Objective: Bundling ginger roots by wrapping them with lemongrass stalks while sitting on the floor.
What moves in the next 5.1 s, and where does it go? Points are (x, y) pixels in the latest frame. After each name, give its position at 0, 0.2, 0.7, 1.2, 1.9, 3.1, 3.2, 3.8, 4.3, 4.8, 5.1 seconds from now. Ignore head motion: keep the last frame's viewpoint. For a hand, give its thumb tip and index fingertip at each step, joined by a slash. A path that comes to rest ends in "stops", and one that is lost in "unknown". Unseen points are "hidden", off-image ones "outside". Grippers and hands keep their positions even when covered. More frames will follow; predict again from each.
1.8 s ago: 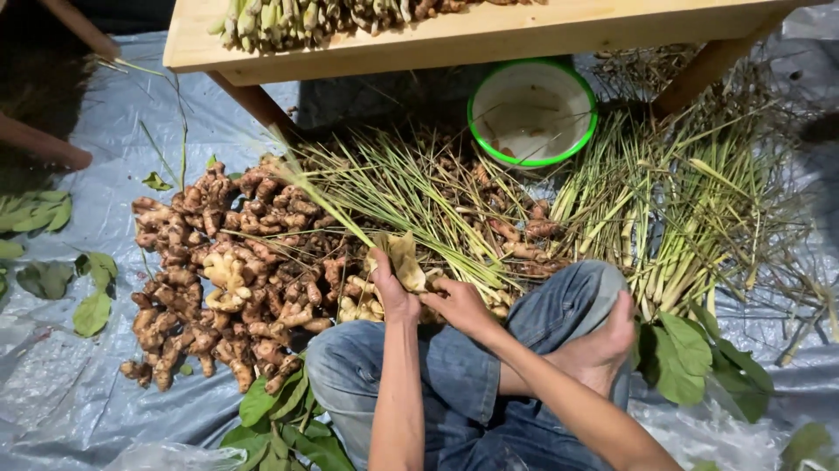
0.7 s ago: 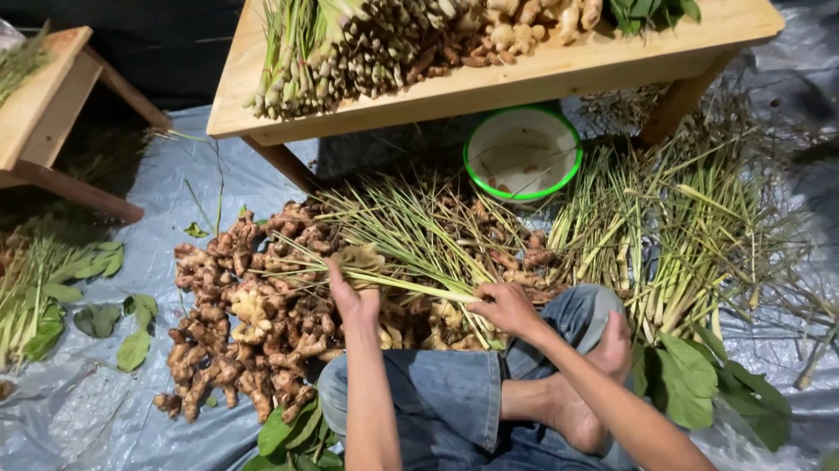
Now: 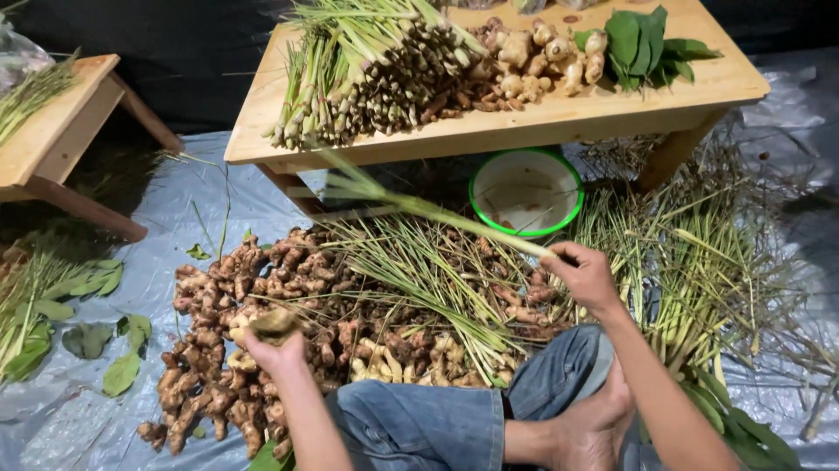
dirty yellowish cloth: (273, 323) (329, 324) (381, 327) (383, 325) (382, 326) (379, 306) (379, 309) (386, 311) stops
lemongrass stalk: (426, 212) (453, 122) outside outside outside hidden hidden hidden hidden hidden hidden
left hand: (247, 323)/(259, 318) (303, 312)/(308, 307) (373, 309)/(384, 314) (368, 308)/(378, 305) (368, 310)/(377, 304) (367, 290)/(373, 299) (370, 289)/(371, 302) (377, 296)/(379, 307) (378, 302)/(382, 306) stops
right hand: (538, 261)/(540, 259) (538, 200)/(538, 198) (472, 5)/(474, 19) (416, 17)/outside outside (467, 290)/(468, 291) (471, 307)/(472, 309) (465, 296)/(463, 295) (453, 300)/(449, 292) (444, 312)/(450, 302) (444, 308)/(448, 304)

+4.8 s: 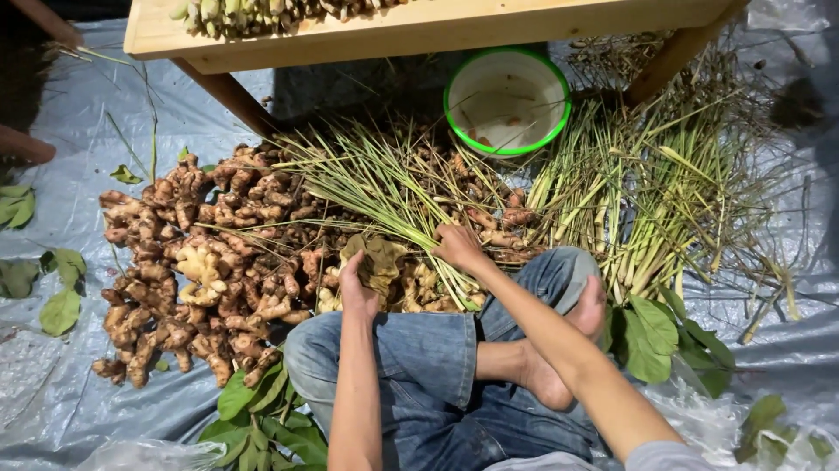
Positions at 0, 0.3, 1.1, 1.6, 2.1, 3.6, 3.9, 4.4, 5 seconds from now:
dirty yellowish cloth: (376, 259) (377, 260) (378, 262) (380, 261) (381, 258) (374, 258) (371, 258) (376, 255) (398, 252)
small bunch of lemongrass stalks: (374, 209) (374, 212) (368, 216) (373, 145) (607, 57) (367, 153) (378, 176) (382, 189) hidden
left hand: (360, 251)/(366, 250) (360, 251)/(366, 250) (370, 247)/(368, 257) (368, 248)/(369, 255) (367, 246)/(370, 253) (359, 250)/(366, 250) (351, 250)/(355, 245) (371, 260)/(368, 254) (385, 263)/(393, 252)
right hand: (433, 254)/(438, 244) (435, 252)/(439, 247) (430, 253)/(434, 248) (459, 189)/(448, 181) (520, 110)/(515, 106) (420, 205)/(424, 199) (437, 211)/(433, 201) (468, 238)/(468, 235) (416, 269)/(416, 262)

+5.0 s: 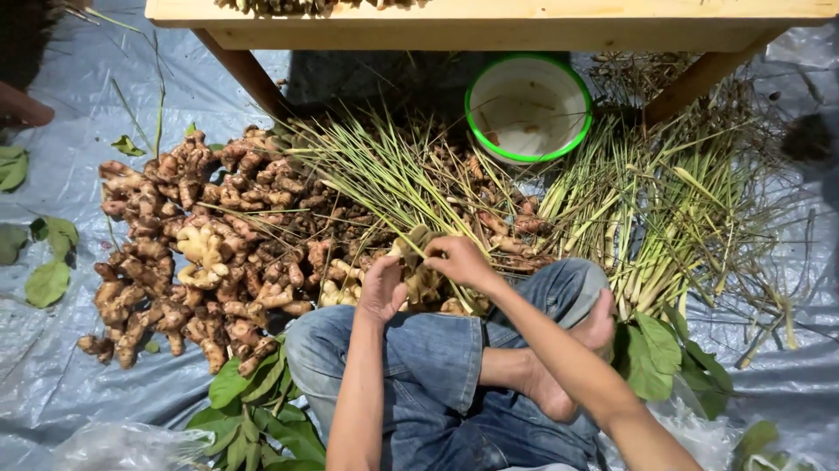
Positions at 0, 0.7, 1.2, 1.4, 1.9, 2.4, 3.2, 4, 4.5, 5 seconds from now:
dirty yellowish cloth: (412, 249) (372, 250) (338, 249) (378, 241) (418, 250) (420, 260) (416, 248) (392, 257) (390, 257) (402, 256)
lemongrass stalk: (374, 209) (342, 242) (494, 210) (478, 138) (370, 210) (439, 174) (395, 190) (355, 242) (385, 166) outside
left hand: (398, 258)/(406, 248) (340, 242)/(356, 241) (306, 249)/(318, 237) (343, 242)/(361, 227) (402, 249)/(405, 242) (435, 265)/(436, 264) (421, 255)/(417, 252) (383, 248)/(385, 246) (376, 253)/(379, 249) (393, 254)/(395, 263)
right hand: (427, 266)/(427, 260) (448, 285)/(454, 283) (568, 226)/(565, 226) (525, 238)/(523, 233) (432, 277)/(434, 272) (428, 241)/(437, 255) (443, 250)/(448, 256) (467, 275)/(465, 264) (487, 220)/(477, 217) outside

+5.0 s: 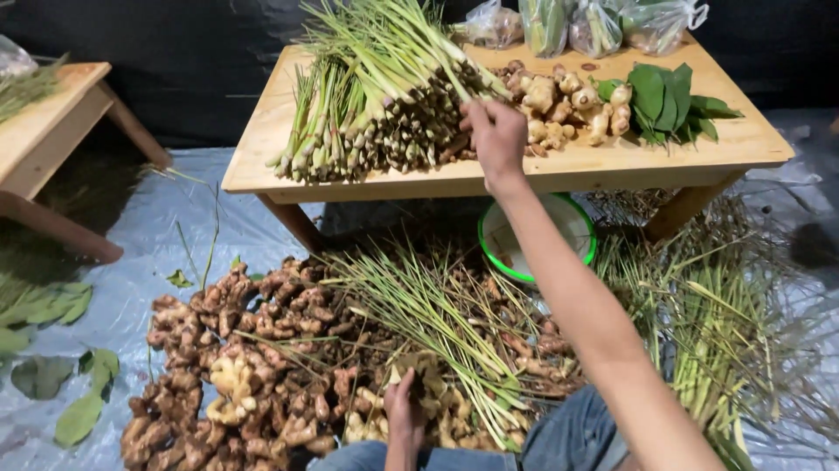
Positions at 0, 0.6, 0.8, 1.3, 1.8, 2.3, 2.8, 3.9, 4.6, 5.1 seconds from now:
dirty yellowish cloth: (417, 374) (411, 368) (408, 366) (402, 367) (401, 369) (411, 369) (393, 366) (422, 369) (435, 383) (432, 373)
lemongrass stalk: hidden hidden hidden hidden (404, 315) (384, 334) (365, 360) (373, 299) (539, 281) (403, 333)
left hand: (408, 373)/(410, 381) (402, 366)/(408, 367) (396, 362)/(400, 366) (392, 358)/(394, 358) (391, 361)/(391, 363) (379, 362)/(396, 356) (371, 361)/(386, 353) (427, 381)/(432, 380) (449, 397)/(452, 394) (420, 372)/(429, 384)
right hand: (472, 109)/(459, 112) (449, 141)/(453, 167) (463, 268)/(472, 277) (478, 356)/(476, 350) (473, 370)/(474, 357) (458, 408)/(455, 394) (451, 429)/(448, 417) (442, 390)/(452, 397) (475, 345)/(467, 356) (437, 406)/(452, 407)

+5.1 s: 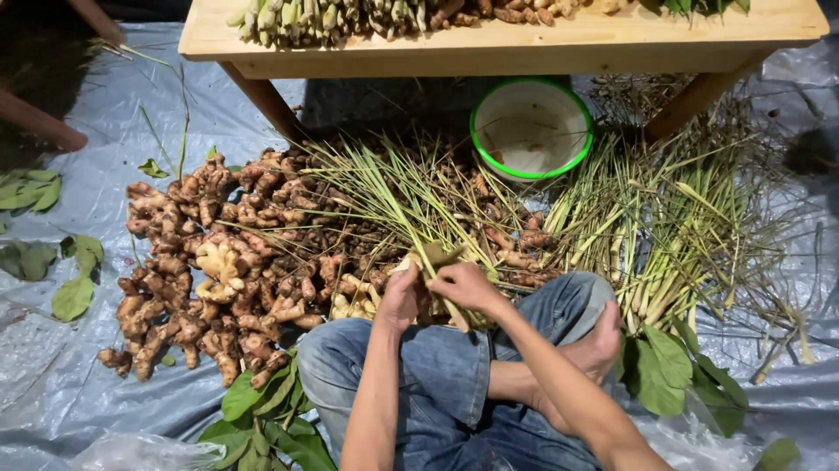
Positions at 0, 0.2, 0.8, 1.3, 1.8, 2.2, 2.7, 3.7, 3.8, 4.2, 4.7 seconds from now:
dirty yellowish cloth: (427, 260) (422, 261) (385, 260) (374, 268) (392, 264) (406, 259) (417, 267) (401, 262) (402, 260) (396, 259) (439, 275)
lemongrass stalk: (400, 222) (397, 230) (382, 269) (470, 238) outside outside outside hidden hidden hidden hidden
lemongrass stalk: hidden hidden hidden hidden hidden hidden hidden hidden hidden (411, 220) (395, 210)
left hand: (416, 259)/(425, 271) (409, 259)/(417, 259) (363, 259)/(375, 262) (343, 271)/(353, 262) (370, 259)/(377, 251) (405, 270)/(397, 252) (401, 268)/(414, 258) (382, 242)/(390, 241) (378, 250)/(388, 245) (366, 254)/(379, 247) (445, 281)/(433, 279)
right hand: (432, 288)/(446, 291) (427, 304)/(429, 306) (468, 307)/(470, 313) (578, 246)/(570, 245) (558, 89)/(556, 65) outside outside (474, 231)/(469, 228) (472, 249)/(468, 248) (477, 272)/(476, 266) (471, 268)/(466, 261)

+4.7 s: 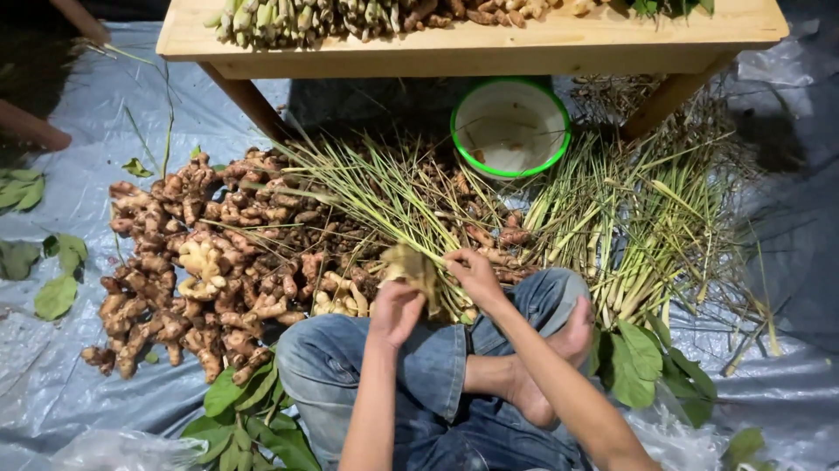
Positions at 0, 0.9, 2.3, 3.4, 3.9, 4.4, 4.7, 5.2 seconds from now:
dirty yellowish cloth: (410, 271) (407, 247) (417, 269) (417, 266) (390, 248) (356, 229) (302, 224) (207, 252)
lemongrass stalk: (374, 209) (350, 230) (365, 224) (362, 222) (347, 223) (351, 237) (352, 243) (437, 191)
left hand: (416, 277)/(404, 275) (390, 239)/(401, 238) (416, 261)/(416, 258) (428, 264)/(422, 255) (384, 238)/(381, 230) (345, 225)/(338, 217) (292, 218)/(285, 202) (243, 233)/(252, 218)
right hand: (448, 265)/(444, 258) (429, 280)/(430, 273) (433, 278)/(433, 292) (434, 275)/(434, 268) (439, 286)/(438, 281) (451, 284)/(450, 280) (462, 284)/(462, 279) (529, 251)/(527, 243)

